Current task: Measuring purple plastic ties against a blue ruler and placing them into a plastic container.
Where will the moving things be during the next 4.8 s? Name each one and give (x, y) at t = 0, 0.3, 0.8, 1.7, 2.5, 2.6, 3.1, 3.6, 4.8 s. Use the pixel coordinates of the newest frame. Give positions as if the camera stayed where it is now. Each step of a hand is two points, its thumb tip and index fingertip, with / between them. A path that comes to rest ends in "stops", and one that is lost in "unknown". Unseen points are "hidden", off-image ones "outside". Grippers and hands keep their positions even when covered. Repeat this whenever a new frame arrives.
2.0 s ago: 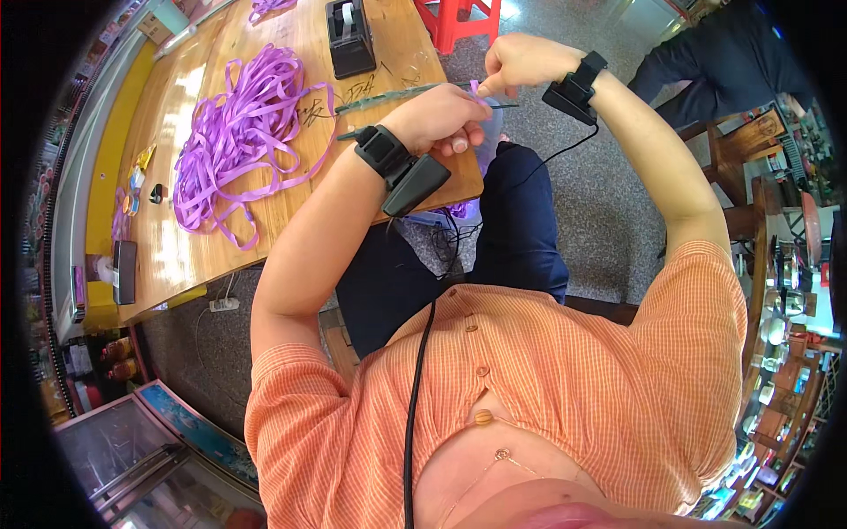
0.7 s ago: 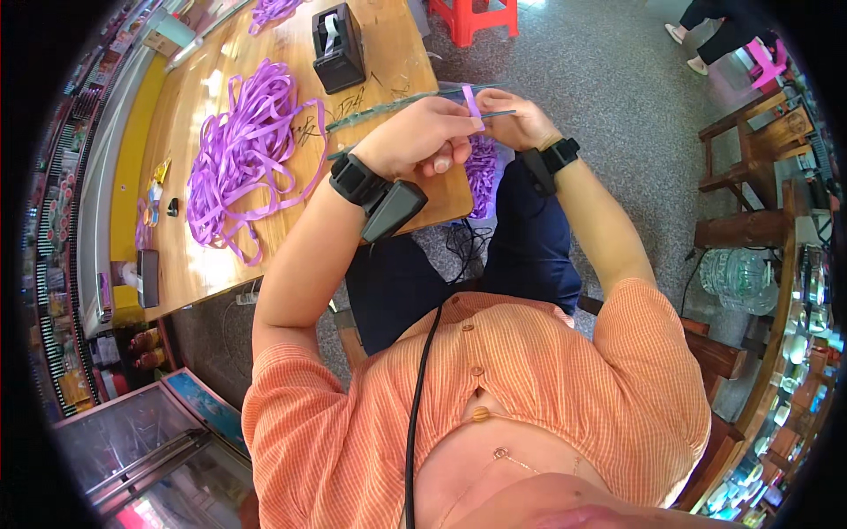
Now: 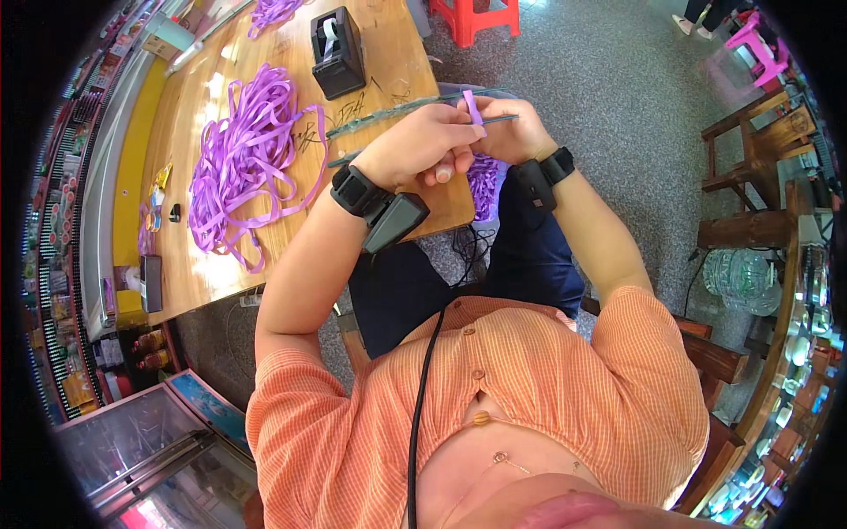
purple ribbon tie: (474, 110) (475, 113) (475, 112) (474, 116) (470, 113) (471, 114) (477, 115) (509, 119) (466, 286)
left hand: (481, 131)/(476, 147) (482, 127)/(482, 138) (478, 121)/(478, 136) (462, 92)/(447, 109) (478, 114)/(452, 113) (477, 116)/(452, 116) (472, 116)/(461, 130) (470, 117)/(463, 120) (439, 282)/(441, 276)
right hand: (485, 101)/(454, 108) (493, 92)/(462, 105) (477, 99)/(477, 103) (473, 109)/(472, 117) (476, 107)/(462, 108) (478, 108)/(465, 110) (478, 91)/(468, 101) (513, 109)/(506, 114) (432, 229)/(407, 209)

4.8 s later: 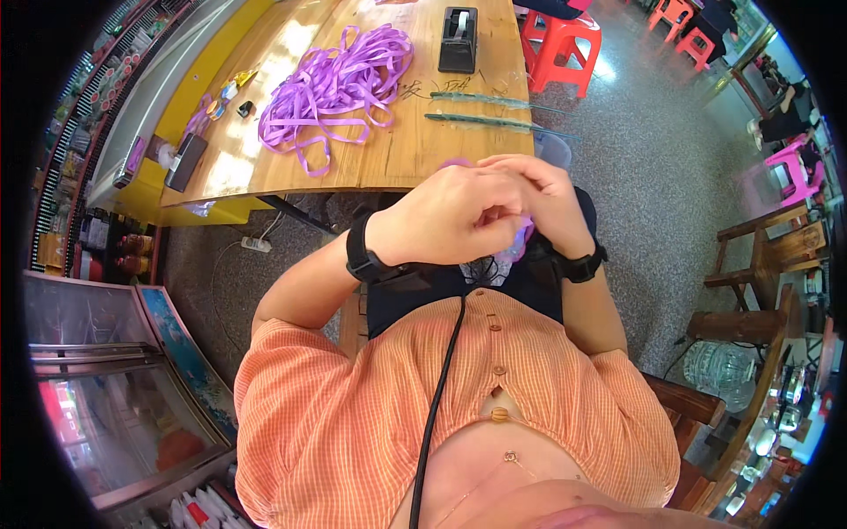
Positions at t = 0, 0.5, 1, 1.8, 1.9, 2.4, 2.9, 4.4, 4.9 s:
purple ribbon tie: (519, 238) (536, 157) (597, 187) (603, 161) (605, 154) (617, 172) (610, 200) (614, 226) (609, 224)
left hand: (505, 219)/(507, 216) (485, 130)/(487, 141) (588, 191)/(585, 181) (583, 168)/(583, 170) (582, 153)/(594, 150) (597, 188)/(604, 178) (602, 180)/(603, 172) (617, 178)/(602, 186) (613, 178)/(598, 199)
right hand: (503, 187)/(487, 166) (587, 182)/(571, 182) (613, 188)/(596, 173) (612, 174)/(608, 160) (616, 172)/(613, 157) (633, 165)/(629, 150) (615, 177)/(614, 171) (620, 192)/(624, 183) (622, 193)/(629, 187)

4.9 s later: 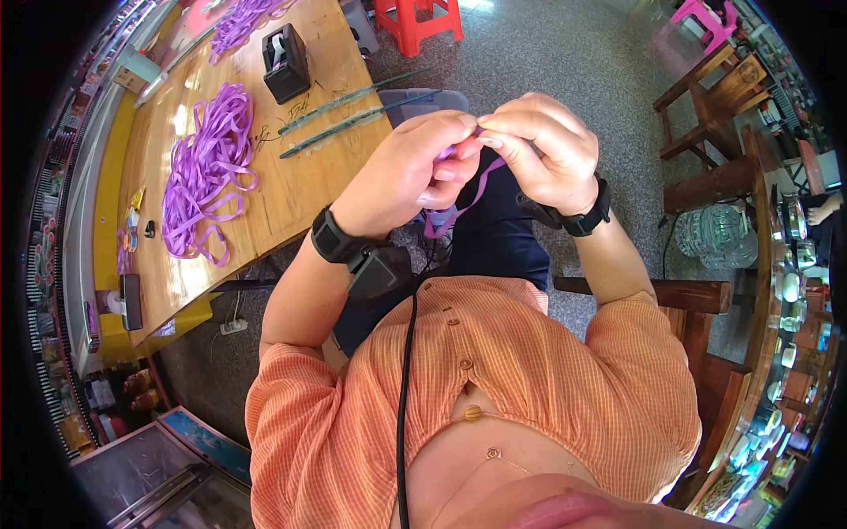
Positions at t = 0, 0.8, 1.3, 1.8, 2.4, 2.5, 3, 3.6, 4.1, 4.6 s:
purple ribbon tie: (484, 175) (479, 186) (482, 113) (440, 73) (416, 88) (415, 106) (420, 146) (424, 143) (421, 162) (423, 165)
left hand: (463, 123)/(456, 156) (455, 126)/(455, 166) (469, 131)/(467, 145) (429, 99)/(424, 99) (393, 89)/(409, 73) (394, 88)/(409, 72) (390, 89)/(397, 79) (436, 217)/(430, 211) (418, 216)/(419, 206) (438, 235)/(436, 231)
right hand: (486, 133)/(489, 122) (480, 146)/(478, 125) (494, 99)/(483, 85) (441, 64)/(430, 55) (410, 104)/(401, 103) (415, 125)/(407, 127) (434, 211)/(429, 217) (433, 227)/(429, 237) (428, 239)/(429, 246) (438, 239)/(433, 249)

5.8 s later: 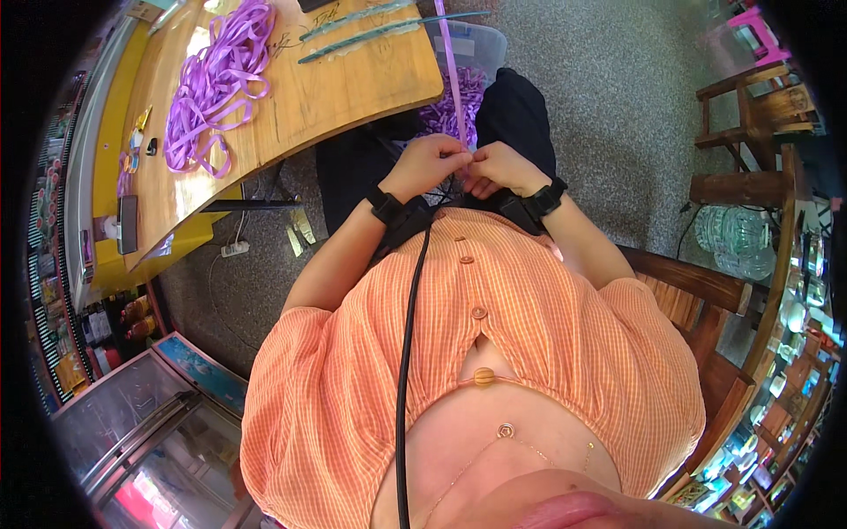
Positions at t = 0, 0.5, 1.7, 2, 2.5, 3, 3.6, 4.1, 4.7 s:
purple ribbon tie: (454, 79) (458, 80) (496, 73) (498, 74) (479, 145) (469, 69) (446, 84) (399, 97) (404, 110)
left hand: (468, 159)/(465, 157) (476, 142)/(470, 140) (470, 65)/(490, 100) (476, 72)/(482, 104) (449, 39)/(449, 81) (446, 41)/(474, 76) (198, 74)/(218, 88) (122, 178)/(133, 188) (138, 244)/(157, 245)
right hand: (464, 168)/(462, 177) (453, 48)/(449, 42) (517, 70)/(497, 70) (513, 76)/(499, 76) (542, 51)/(521, 83) (474, 62)/(440, 70) (514, 92)/(510, 115) (603, 97)/(603, 122) (636, 82)/(628, 98)

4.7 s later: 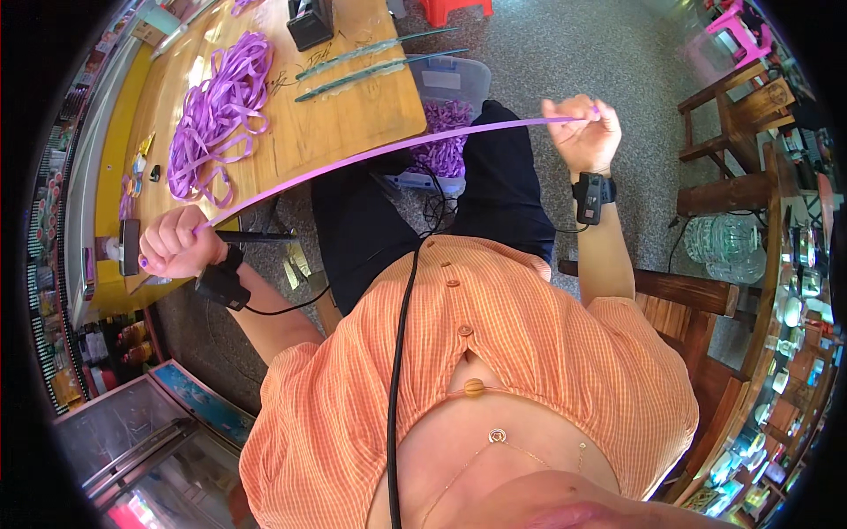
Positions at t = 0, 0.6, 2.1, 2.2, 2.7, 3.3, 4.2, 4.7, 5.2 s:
purple ribbon tie: (390, 147) (376, 153) (394, 135) (382, 149) (391, 157) (452, 205) (457, 189) (464, 182) (504, 128)
left hand: (145, 264)/(163, 267) (150, 271)/(165, 277) (185, 146)/(197, 175) (145, 209)/(159, 230) (148, 228)/(159, 236) (418, 135)/(427, 130) (434, 132)/(431, 128) (474, 157)/(469, 148) (501, 91)/(510, 70)
right hand: (607, 103)/(601, 120) (613, 96)/(600, 102) (530, 126)/(536, 152) (570, 130)/(574, 154) (608, 107)/(598, 125) (473, 123)/(461, 110) (455, 133)/(457, 121) (492, 139)/(468, 116) (510, 63)/(501, 53)

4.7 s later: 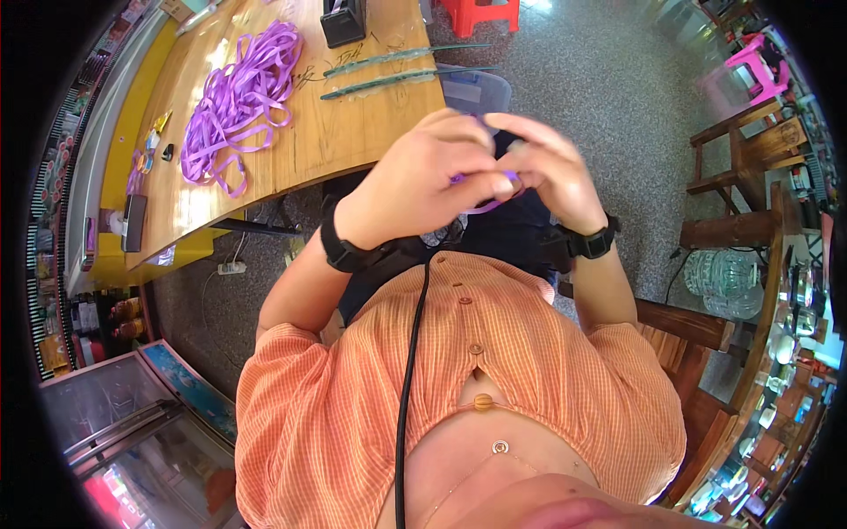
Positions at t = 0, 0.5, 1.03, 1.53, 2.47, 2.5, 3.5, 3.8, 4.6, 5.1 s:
purple ribbon tie: (484, 201) (525, 151) (482, 44) (468, 86) (466, 130) stops
left hand: (498, 179)/(493, 169) (528, 114)/(539, 95) (454, 50)/(459, 44) (454, 61)/(462, 47) (466, 190)/(468, 178) (468, 189)/(470, 178) (474, 188)/(467, 194) (478, 189)/(472, 194) (485, 187)/(480, 197) (486, 186)/(481, 198)
right hand: (515, 162)/(493, 135) (537, 86)/(529, 75) (479, 46)/(463, 37) (462, 109)/(456, 113) (467, 213)/(458, 219) (469, 213)/(459, 220) (452, 67)/(446, 70) (451, 68)/(445, 70) (468, 79)/(464, 72) (458, 79)/(455, 79)

